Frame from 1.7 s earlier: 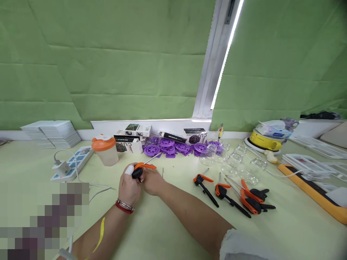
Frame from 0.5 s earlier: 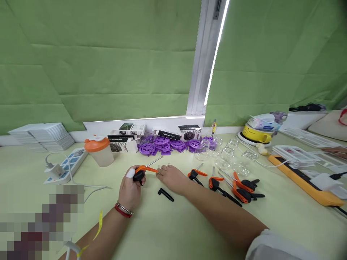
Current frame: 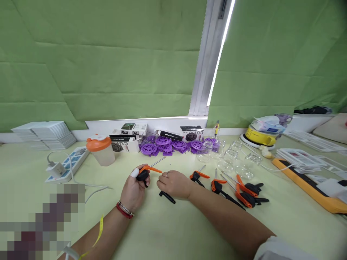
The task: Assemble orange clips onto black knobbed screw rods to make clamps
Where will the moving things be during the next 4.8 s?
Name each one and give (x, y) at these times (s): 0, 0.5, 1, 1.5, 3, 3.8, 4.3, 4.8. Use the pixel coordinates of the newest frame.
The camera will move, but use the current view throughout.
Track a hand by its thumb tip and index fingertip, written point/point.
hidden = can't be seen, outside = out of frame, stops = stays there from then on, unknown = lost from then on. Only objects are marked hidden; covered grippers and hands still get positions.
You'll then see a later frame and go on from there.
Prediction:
orange and black trigger head: (143, 174) (161, 182) (160, 185) (159, 186) (151, 177) (152, 179) (152, 180) (150, 177)
black plastic rod: (168, 196) (168, 196) (168, 196) (168, 196) (168, 185) (167, 185) (165, 186) (164, 188)
left hand: (140, 169)/(146, 165) (157, 174)/(166, 175) (158, 174)/(164, 180) (155, 174)/(166, 174) (158, 174)/(157, 173) (161, 187)/(157, 175) (161, 187)/(157, 177) (153, 177)/(148, 169)
right hand: (163, 184)/(161, 186) (160, 167)/(161, 166) (160, 179)/(156, 182) (161, 189)/(154, 187) (172, 187)/(171, 187) (171, 187)/(170, 188) (171, 189)/(170, 189) (168, 191)/(166, 195)

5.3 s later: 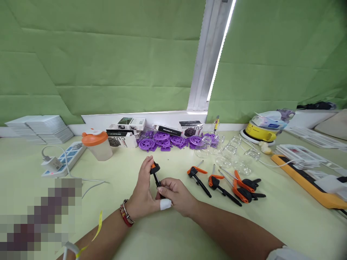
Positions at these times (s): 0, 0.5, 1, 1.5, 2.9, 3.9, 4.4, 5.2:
orange and black trigger head: (155, 168) (157, 168) (156, 170) (154, 172) (153, 187) (153, 190) stops
left hand: (167, 197)/(154, 160) (168, 202)/(159, 161) (167, 199)/(158, 164) (167, 196)/(156, 167) (154, 181)/(154, 173) (155, 177)/(158, 178) (157, 181)/(158, 180) (159, 183)/(159, 182)
right hand: (157, 189)/(160, 194) (158, 187)/(160, 195) (158, 186)/(161, 193) (158, 186)/(160, 193) (171, 160)/(169, 161) (165, 163)/(163, 163) (158, 184)/(156, 181) (157, 191)/(156, 185)

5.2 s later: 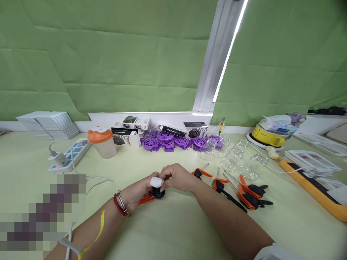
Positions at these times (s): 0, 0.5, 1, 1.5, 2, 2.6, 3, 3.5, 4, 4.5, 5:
orange and black trigger head: (157, 193) (157, 194) (157, 193) (158, 193) (158, 192) (158, 191) (158, 191) (157, 190) (152, 164) (150, 172) (141, 169)
black plastic rod: hidden hidden hidden hidden (158, 184) (157, 184) (157, 184) (157, 183) (163, 187) (160, 182) (154, 178)
left hand: (163, 184)/(162, 182) (162, 186)/(161, 183) (161, 184)/(160, 183) (162, 182)/(161, 183) (161, 180)/(161, 182) (161, 178)/(162, 182) (161, 176)/(162, 182) (158, 176)/(159, 184) (168, 197)/(151, 158) (158, 171)/(156, 172) (147, 166)/(143, 169)
right hand: (160, 192)/(159, 185) (161, 194)/(161, 185) (160, 191)/(161, 185) (160, 189)/(161, 185) (160, 190)/(161, 184) (159, 189)/(163, 183) (159, 188)/(160, 182) (158, 187)/(161, 180) (158, 184)/(165, 191) (164, 183)/(166, 185) (201, 190)/(203, 186)

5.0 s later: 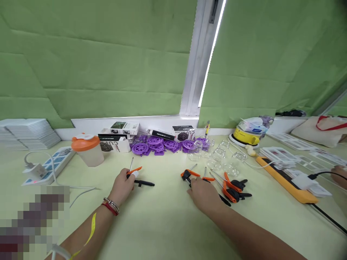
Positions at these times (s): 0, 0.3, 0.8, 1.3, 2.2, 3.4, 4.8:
orange and black trigger head: (131, 175) (131, 178) (120, 172) (110, 171) (106, 173) stops
black plastic rod: (145, 183) (144, 189) (134, 181) (127, 178) hidden hidden hidden
orange trigger head with black rod: (187, 175) (181, 174) (145, 175) (125, 170) (124, 166) (119, 167) (120, 167)
orange trigger head with black rod: (207, 180) (207, 180) (207, 180) (207, 180) (207, 186) (132, 165) (135, 163)
orange trigger head with black rod: (232, 194) (232, 194) (232, 194) (232, 194) (232, 194) (232, 194) (201, 197)
left hand: (137, 172)/(134, 175) (132, 175)/(131, 179) (123, 171)/(123, 173) (114, 166)/(108, 166) (128, 175)/(128, 164) (124, 173)/(127, 165) (129, 175)/(135, 161)
right hand: (191, 190)/(192, 186) (192, 185)/(187, 182) (159, 180)/(155, 178) (139, 174)/(135, 172) (217, 201)/(212, 183) (142, 169)/(142, 166) (203, 203)/(194, 190)

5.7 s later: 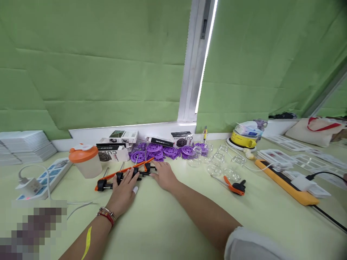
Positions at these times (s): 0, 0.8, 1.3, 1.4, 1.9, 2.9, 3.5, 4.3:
orange trigger head with black rod: (237, 188) (232, 189) (218, 195) (201, 196) (159, 196) (158, 198) (149, 180) (148, 180)
clear glass bottle: (194, 159) (194, 159) (194, 159) (194, 159) (194, 159) (194, 159) (189, 160) (185, 178)
left hand: (132, 187)/(139, 173) (131, 189)/(137, 177) (133, 181)/(133, 186) (134, 182)/(133, 190) (135, 184)/(134, 193) (161, 206)/(162, 191) (154, 186)/(152, 174) (153, 184)/(150, 174)
right hand: (152, 174)/(153, 162) (240, 199)/(226, 189) (228, 202)/(212, 195) (209, 204)/(195, 196) (156, 211)/(149, 200) (189, 164)/(201, 154) (188, 169)/(193, 156) (193, 186)/(188, 169)

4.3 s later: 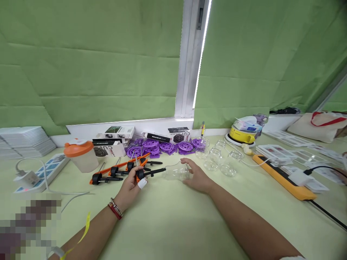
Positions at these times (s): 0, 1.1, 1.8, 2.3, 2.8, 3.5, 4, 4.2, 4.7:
orange trigger head with black rod: (140, 174) (148, 177) stops
clear glass bottle: (179, 172) (168, 178) (169, 178) (168, 177) stops
left hand: (145, 178)/(143, 168) (153, 183)/(152, 171) (153, 182)/(154, 173) stops
right hand: (186, 180)/(181, 163) (176, 190)/(173, 167) (176, 188)/(173, 166) (179, 172)/(175, 165) (177, 179)/(175, 161) (178, 181)/(174, 162) (179, 175)/(172, 170) (177, 180)/(174, 162) (179, 174)/(172, 166)

